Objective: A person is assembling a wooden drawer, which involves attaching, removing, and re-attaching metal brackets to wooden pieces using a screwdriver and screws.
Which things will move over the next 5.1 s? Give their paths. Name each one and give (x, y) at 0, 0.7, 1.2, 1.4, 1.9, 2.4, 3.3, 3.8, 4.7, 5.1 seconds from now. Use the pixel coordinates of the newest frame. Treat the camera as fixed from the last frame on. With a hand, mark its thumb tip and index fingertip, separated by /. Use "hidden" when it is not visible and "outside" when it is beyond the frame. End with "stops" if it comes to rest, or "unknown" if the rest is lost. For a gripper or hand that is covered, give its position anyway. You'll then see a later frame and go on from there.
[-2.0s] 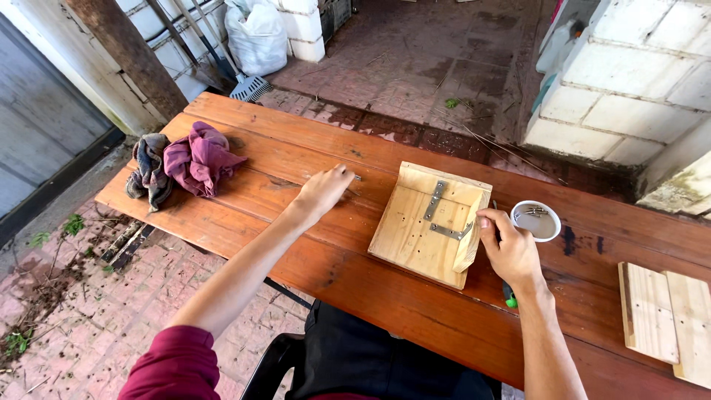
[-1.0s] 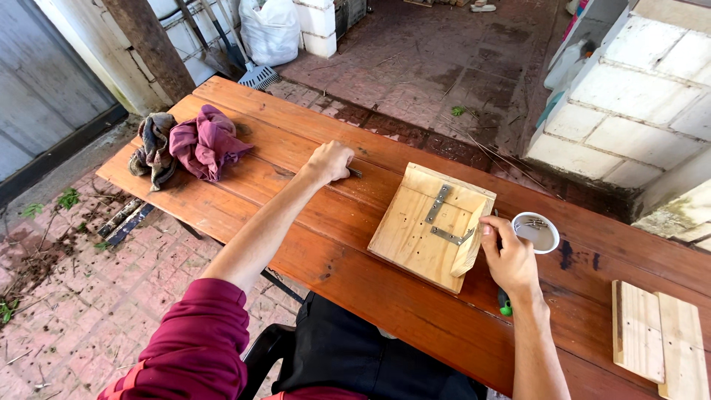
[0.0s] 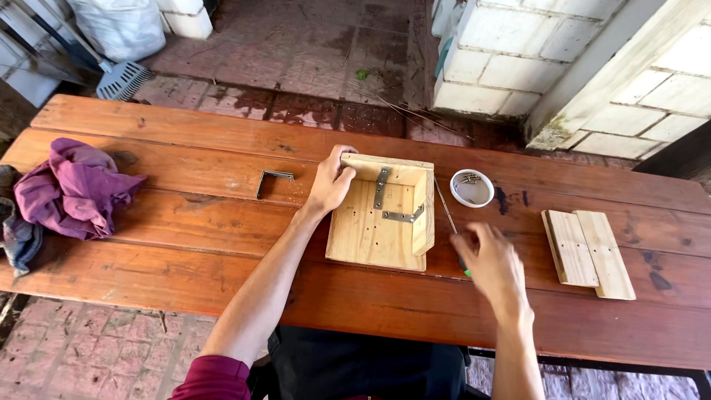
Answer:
green and black screwdriver: (457, 237) (531, 189) (463, 185) (549, 216) (481, 264) (485, 214) (439, 225) (434, 227) (433, 216) (432, 215)
left hand: (348, 173)/(356, 156) (352, 172)/(353, 148) (393, 194)/(402, 183) (361, 163)/(355, 133) (356, 156)/(351, 169) (368, 173)/(355, 174) (365, 177)/(374, 159) stops
right hand: (455, 238)/(465, 229) (550, 186)/(591, 164) (470, 171)/(473, 153) (509, 196)/(510, 189) (434, 234)/(446, 226) (440, 188)/(440, 174) (452, 228)/(438, 215) (448, 228)/(433, 223) (430, 227)/(435, 214) (437, 223)/(439, 210)

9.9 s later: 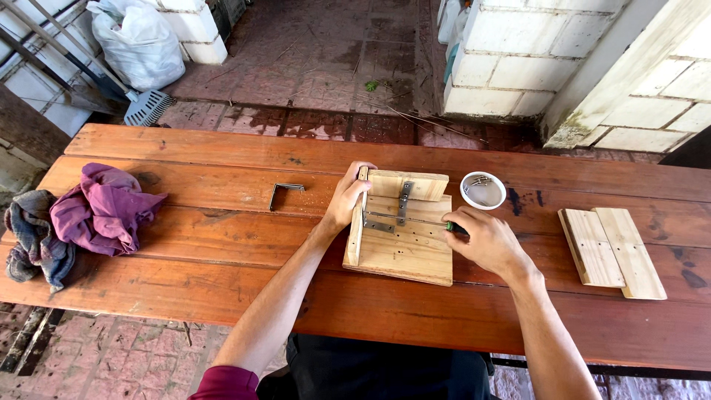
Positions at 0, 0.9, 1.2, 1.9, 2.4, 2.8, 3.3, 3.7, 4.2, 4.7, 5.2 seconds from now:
green and black screwdriver: (442, 224) (443, 231) (473, 238) stops
right hand: (446, 234)/(444, 220) (445, 238)/(438, 228) (470, 252)/(475, 232) (463, 241)/(464, 224) (465, 236)/(473, 226) (373, 205)/(374, 212) (367, 218)/(373, 209) (367, 220)/(372, 212) (372, 237)/(378, 234) (383, 240)/(384, 230) (490, 173)/(495, 169)

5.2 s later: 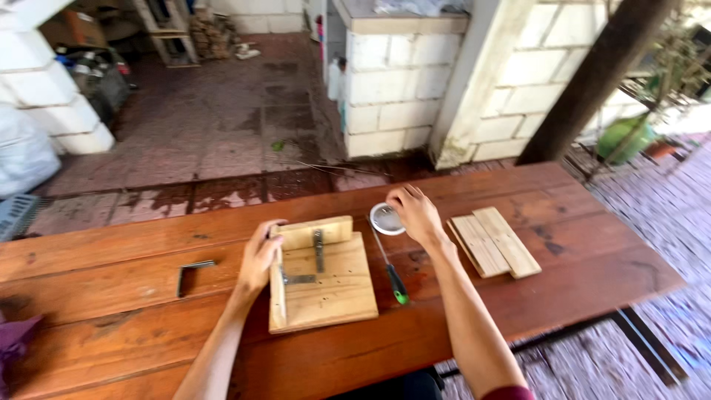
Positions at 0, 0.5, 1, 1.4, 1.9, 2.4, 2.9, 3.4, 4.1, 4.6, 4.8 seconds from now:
green and black screwdriver: (388, 264) (388, 264) (388, 264) (388, 264) (388, 264) (345, 258) (348, 265) (351, 257) stops
right hand: (387, 203)/(390, 199) (387, 217)/(389, 215) (385, 212)/(386, 211) (369, 233)/(372, 234) (372, 247)/(376, 235) (330, 265)/(324, 262) (326, 277)/(324, 268) (351, 260)/(354, 260) (356, 263)/(344, 258) (359, 260)/(347, 263) (365, 258)/(354, 263)

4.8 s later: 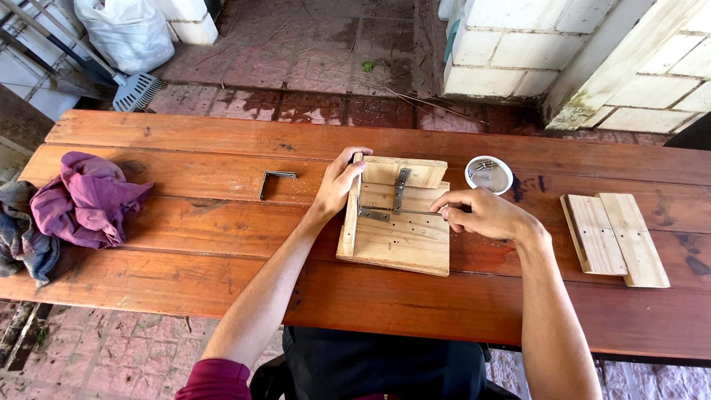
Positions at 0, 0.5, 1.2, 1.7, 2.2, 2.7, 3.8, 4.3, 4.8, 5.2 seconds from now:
right hand: (450, 215)/(435, 216) (442, 217)/(428, 224) (438, 211)/(427, 218) (429, 220)/(423, 203) (437, 212)/(442, 204) (440, 220)/(441, 203) (436, 220)/(436, 215) (439, 223)/(438, 210) (435, 219)/(441, 204) (430, 225)/(428, 209)

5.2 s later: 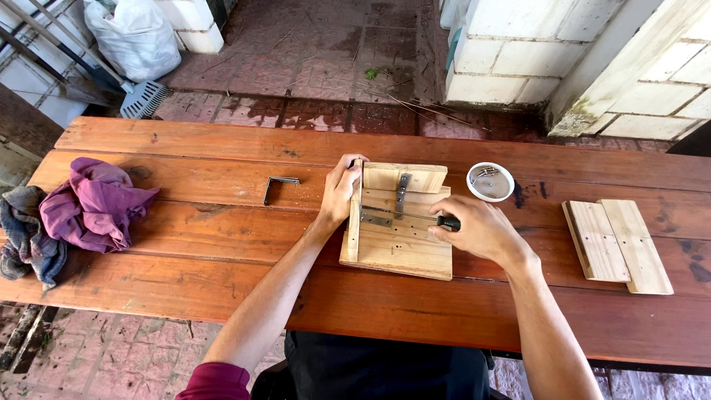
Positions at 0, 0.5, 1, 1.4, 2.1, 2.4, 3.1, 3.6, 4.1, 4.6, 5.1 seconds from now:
green and black screwdriver: (435, 219) (493, 228) (469, 236) (482, 242) stops
right hand: (433, 229)/(430, 214) (490, 240)/(490, 227) (453, 230)/(464, 215) (389, 219)/(381, 217) (368, 219)/(375, 213) stops

